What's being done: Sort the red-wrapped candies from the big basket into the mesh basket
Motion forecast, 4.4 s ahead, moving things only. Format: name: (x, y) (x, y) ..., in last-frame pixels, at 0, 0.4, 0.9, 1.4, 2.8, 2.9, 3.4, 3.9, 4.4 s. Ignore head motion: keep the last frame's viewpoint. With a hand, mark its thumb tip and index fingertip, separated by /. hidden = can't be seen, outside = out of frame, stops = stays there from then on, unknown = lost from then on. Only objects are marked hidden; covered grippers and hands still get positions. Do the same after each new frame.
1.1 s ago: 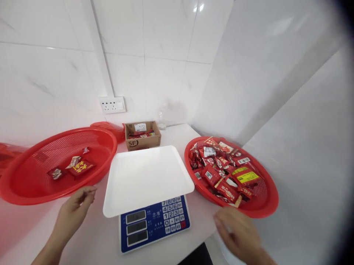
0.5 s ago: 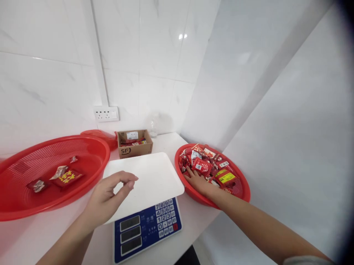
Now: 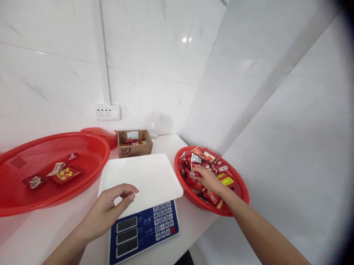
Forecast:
red-edged pouch with pink heart note design: hidden hidden (138, 181) (118, 167) (121, 179) (123, 179) (127, 176) stops
small red snack packet with QR code: (195, 177) (207, 159) (151, 164) (147, 179) hidden hidden hidden hidden hidden
left hand: (135, 193)/(137, 196) (140, 192)/(143, 192) (139, 175)/(144, 170) (107, 166)/(117, 160) (116, 175)/(128, 168) (117, 175)/(129, 168) (125, 185)/(137, 176) (127, 191)/(142, 185) (127, 186)/(139, 192)
right hand: (190, 175)/(189, 171) (203, 155)/(204, 151) (156, 161)/(159, 156) (148, 172)/(148, 168) (123, 183)/(113, 182) (124, 184)/(116, 183) (127, 183)/(117, 186) (127, 191)/(110, 183) (127, 186)/(113, 186)

